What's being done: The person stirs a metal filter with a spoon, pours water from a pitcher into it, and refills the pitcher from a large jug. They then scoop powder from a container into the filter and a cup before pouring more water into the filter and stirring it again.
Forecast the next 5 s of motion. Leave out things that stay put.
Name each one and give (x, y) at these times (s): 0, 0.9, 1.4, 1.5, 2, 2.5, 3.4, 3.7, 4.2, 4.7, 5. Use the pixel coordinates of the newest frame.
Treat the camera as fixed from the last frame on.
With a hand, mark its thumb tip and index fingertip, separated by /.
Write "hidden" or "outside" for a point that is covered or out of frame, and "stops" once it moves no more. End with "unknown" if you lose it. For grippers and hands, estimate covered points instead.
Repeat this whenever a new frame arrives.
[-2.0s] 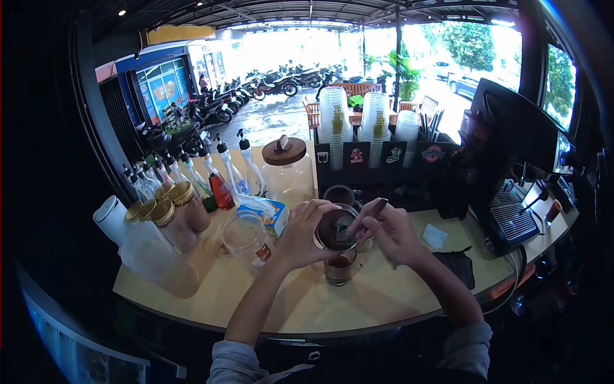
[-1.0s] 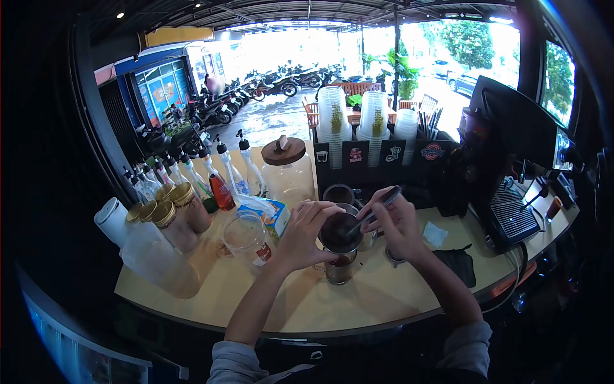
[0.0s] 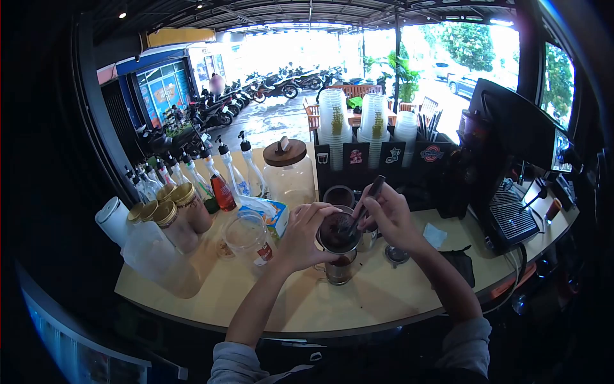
metal spoon: (365, 204) (363, 216) (367, 212) (374, 209) (422, 215) (379, 275) (372, 277) stops
small steel pitcher: (366, 240) (366, 240) (366, 240) (366, 240) (366, 240) (366, 240) (369, 230) (370, 230) (380, 201) (369, 200) (365, 200)
left hand: (340, 252)/(336, 207) (342, 253)/(337, 208) (342, 253)/(341, 209) (341, 252)/(339, 208) (343, 243)/(329, 206) (352, 245)/(329, 212) (346, 252)/(322, 218) (344, 255)/(323, 217) stops
right hand: (363, 198)/(359, 199) (367, 211)/(362, 209) (368, 205)/(363, 205) (376, 200)/(371, 198) (441, 207)/(435, 210) (381, 284)/(377, 277) (382, 222)/(382, 220) (382, 220)/(382, 227) (400, 183)/(403, 190) (382, 187)/(393, 189) (376, 189)/(389, 188)

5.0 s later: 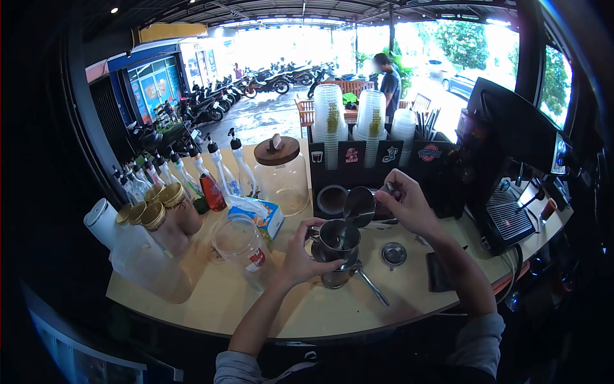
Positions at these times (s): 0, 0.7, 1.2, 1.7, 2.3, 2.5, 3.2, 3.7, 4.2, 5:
left hand: (342, 260)/(323, 220) (342, 262)/(324, 220) (343, 261)/(324, 221) (341, 259)/(320, 220) (336, 257)/(315, 221) (335, 257)/(313, 221) (335, 258)/(313, 222) (335, 259)/(315, 223) (335, 260)/(314, 224) (334, 258)/(310, 222)

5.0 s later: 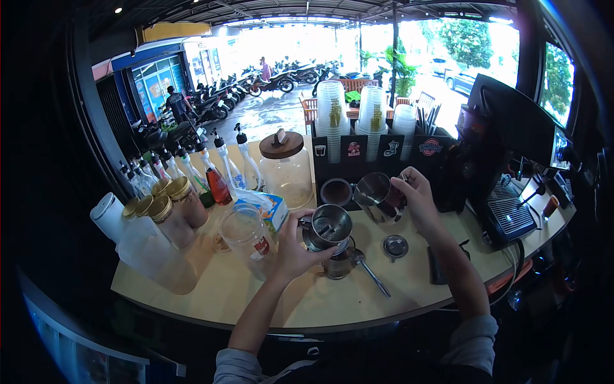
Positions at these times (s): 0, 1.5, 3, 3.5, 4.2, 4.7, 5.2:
steel coffee drip filter: (329, 228) (339, 238) (334, 238) stops
small steel pitcher: (379, 197) (363, 221) stops
clear plastic powder container with red label: (249, 241) (249, 241) (254, 241) (264, 261) (267, 265) (267, 261) (266, 253)
left hand: (336, 246)/(312, 210) (344, 257)/(319, 217) (263, 273)/(254, 233) (270, 282)/(250, 241) (271, 283)/(248, 244) (270, 282)/(248, 242) (268, 277)/(246, 239)
right hand: (392, 176)/(400, 181) (378, 217)/(379, 217) (236, 260)/(232, 249) (262, 268)/(265, 262) (260, 272)/(266, 266) (264, 273)/(262, 267) (258, 270)/(253, 268)

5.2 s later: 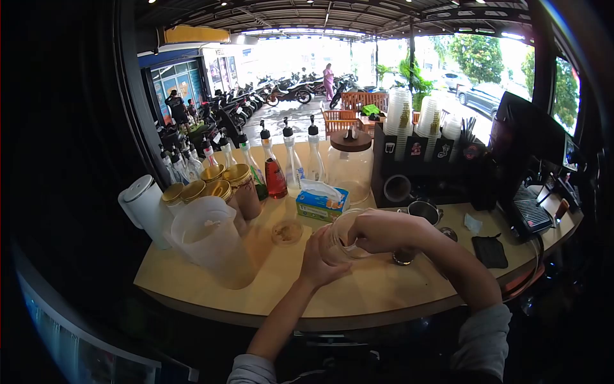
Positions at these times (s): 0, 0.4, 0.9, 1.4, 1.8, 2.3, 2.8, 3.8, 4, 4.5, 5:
clear plastic powder container with red label: (345, 239) (345, 239) (347, 240) (347, 240) (346, 239) (341, 234) (328, 230) (323, 232) stops
white plastic spoon: (349, 247) (349, 248) (349, 248) (346, 246) (353, 241) (356, 234) (379, 194) (437, 203) (438, 202) (442, 204) (435, 207)
right hand: (366, 246)/(355, 246) (366, 242)/(355, 245) (368, 244)/(361, 242) (368, 236)/(359, 235) (376, 233)/(365, 233) (381, 228)/(374, 227) (404, 190)/(398, 192) (453, 207)/(449, 204) (454, 208)/(450, 204) (460, 211)/(456, 206) (455, 211)/(449, 208)

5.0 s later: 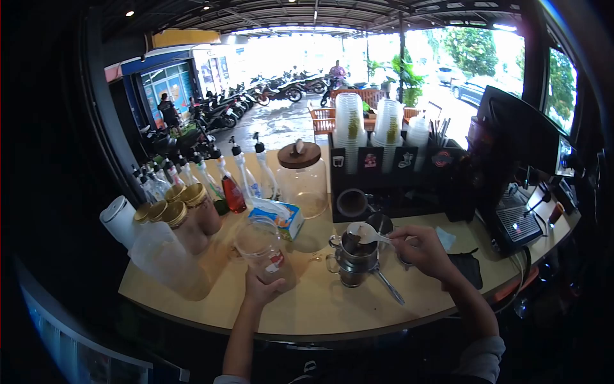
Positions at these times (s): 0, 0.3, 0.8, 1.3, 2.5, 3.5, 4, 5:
small steel pitcher: (379, 227) (379, 227) (379, 227) (379, 227) (379, 227) (378, 233) (395, 226) (393, 222)
white plastic spoon: (371, 235) (292, 224) hidden hidden hidden hidden hidden hidden
left hand: (285, 278)/(269, 254) (286, 281)/(263, 251) (281, 276)/(254, 249) (269, 272)/(237, 249) (357, 264)/(347, 238) (355, 268)/(346, 240) (355, 267)/(349, 244) (357, 266)/(351, 242)
right hand: (395, 241)/(390, 237) (317, 219)/(313, 218) (260, 227)/(259, 225) (299, 224)/(300, 214) (403, 253)/(404, 245) (392, 231)/(393, 237) (416, 213)/(415, 221) (400, 205)/(416, 209)

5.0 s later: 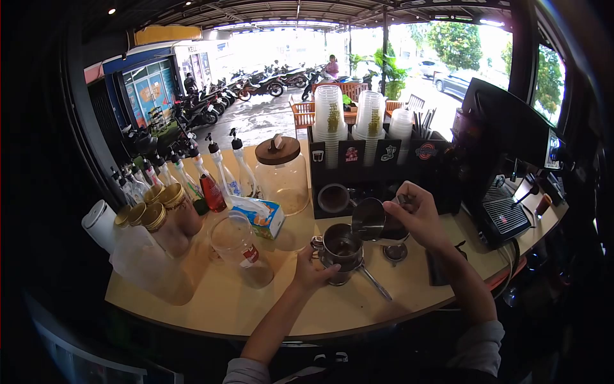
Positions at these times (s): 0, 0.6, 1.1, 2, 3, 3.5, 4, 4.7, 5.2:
small steel pitcher: (377, 220) (372, 220) (371, 219) (371, 220) (372, 214) (366, 210) (378, 204) (361, 221) (362, 224)
right hand: (383, 201)/(400, 205) (377, 204)/(393, 204) (376, 203)/(393, 202) (373, 204)/(390, 203) (376, 197)/(392, 197) (369, 192)/(387, 193) (386, 184)/(397, 189) (376, 216)/(377, 219) (374, 280)/(379, 273)

